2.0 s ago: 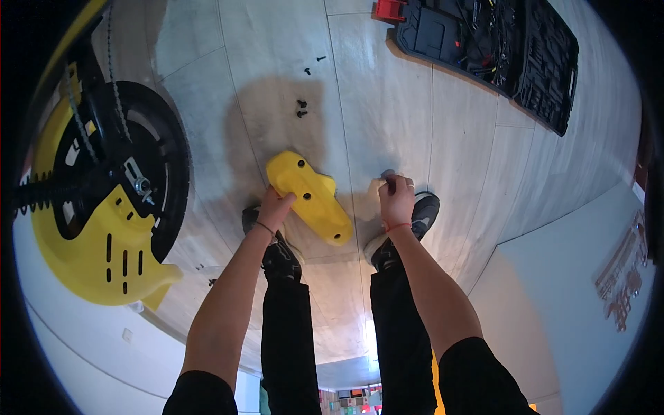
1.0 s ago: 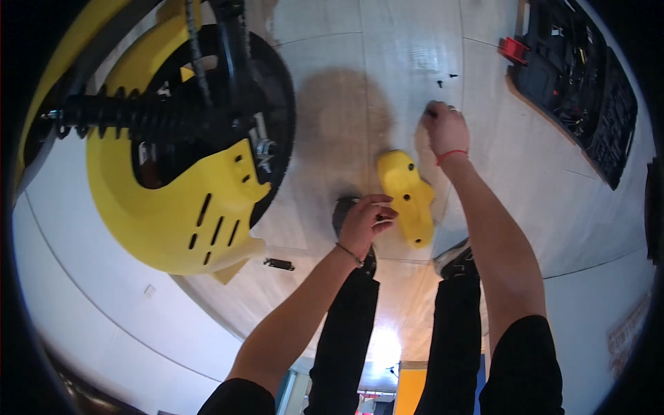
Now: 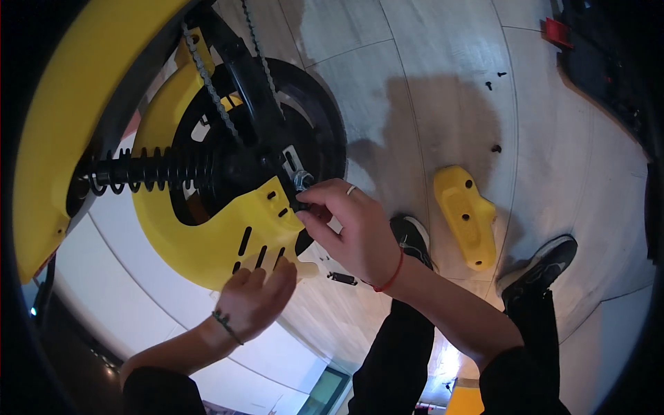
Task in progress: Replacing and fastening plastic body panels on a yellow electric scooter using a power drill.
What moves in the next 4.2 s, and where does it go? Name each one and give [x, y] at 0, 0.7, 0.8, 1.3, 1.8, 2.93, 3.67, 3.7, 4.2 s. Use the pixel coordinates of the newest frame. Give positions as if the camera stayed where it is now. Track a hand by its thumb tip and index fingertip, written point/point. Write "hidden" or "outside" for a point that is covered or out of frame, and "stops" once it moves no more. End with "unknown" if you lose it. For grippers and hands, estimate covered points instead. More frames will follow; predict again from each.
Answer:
yellow plastic swingarm cover: [466, 217] [466, 217] [466, 217] [466, 217] [466, 217] [462, 200] [302, 188] [301, 190] [313, 180]
black bolt: [301, 206] [283, 213] [287, 207] [295, 190] [380, 214] hidden hidden hidden hidden
yellow slotted rear fender: [213, 241] [197, 239] [193, 238] [178, 235] [163, 237] [221, 239] stops
left hand: [279, 286]/[287, 266] [285, 228]/[244, 184] [287, 230]/[243, 184] [279, 237]/[234, 188] [258, 234]/[226, 190] [439, 219]/[439, 213] [360, 219]/[352, 199] [359, 221]/[350, 201] [361, 216]/[355, 195]
right hand: [308, 217]/[310, 199] [291, 219]/[293, 207] [295, 213]/[297, 201] [297, 201]/[303, 186] [377, 219]/[370, 212] [494, 212]/[491, 172] [337, 155]/[274, 159] [333, 157]/[271, 163] [343, 154]/[279, 170]

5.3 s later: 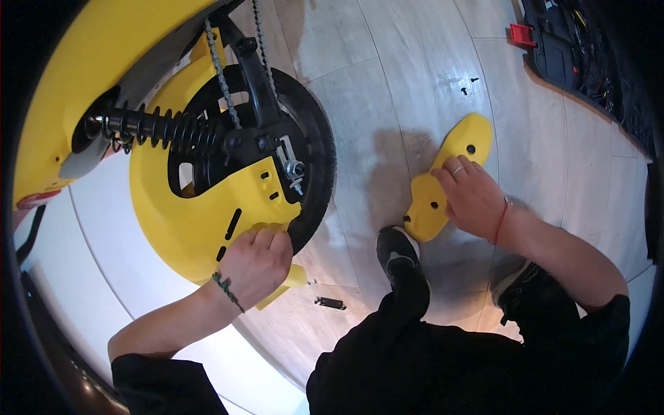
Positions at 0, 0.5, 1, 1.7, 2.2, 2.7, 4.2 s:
black bolt: hidden [363, 200] [306, 199] [277, 200] [278, 198] [277, 198] [281, 194]
right hand: [451, 194]/[439, 177] [361, 206]/[354, 200] [311, 208]/[306, 195] [285, 207]/[287, 197] [289, 202]/[286, 193] [290, 202]/[284, 194] [291, 204]/[293, 190]

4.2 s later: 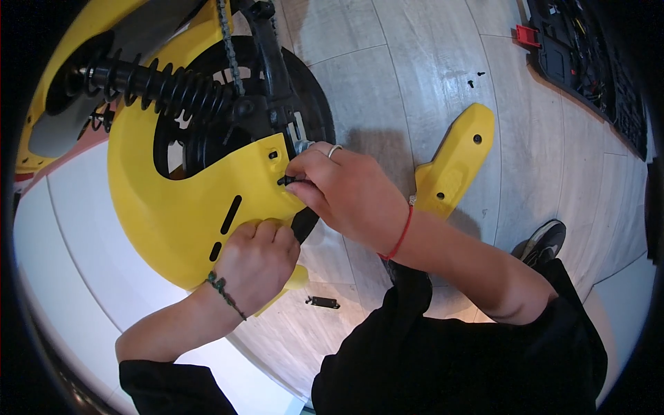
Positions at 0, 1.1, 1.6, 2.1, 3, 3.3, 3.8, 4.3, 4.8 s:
right hand: [298, 192]/[300, 176] [288, 193]/[295, 178] [280, 193]/[301, 176] [287, 192]/[299, 176] [281, 191]/[301, 183] [284, 192]/[304, 179] [293, 188]/[307, 179] [294, 189]/[295, 181] [299, 182]/[290, 171]

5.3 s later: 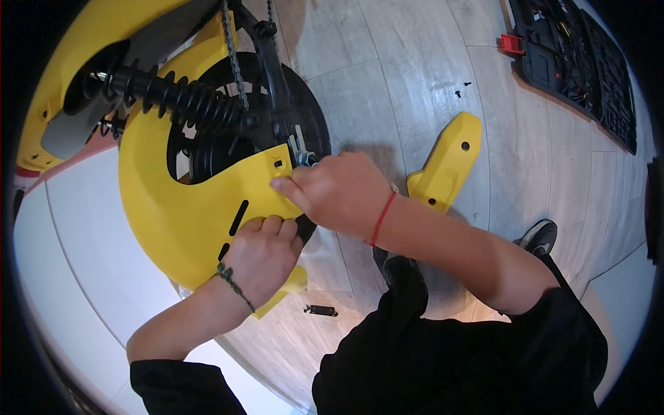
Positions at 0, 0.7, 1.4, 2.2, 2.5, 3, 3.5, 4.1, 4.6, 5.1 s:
right hand: [293, 200]/[297, 189] [289, 198]/[305, 187] [283, 193]/[306, 181] [288, 196]/[309, 187] [287, 196]/[306, 187] [293, 196]/[308, 186] [285, 199]/[307, 190] [289, 183]/[304, 177] [289, 188]/[303, 183] [284, 193]/[300, 185]

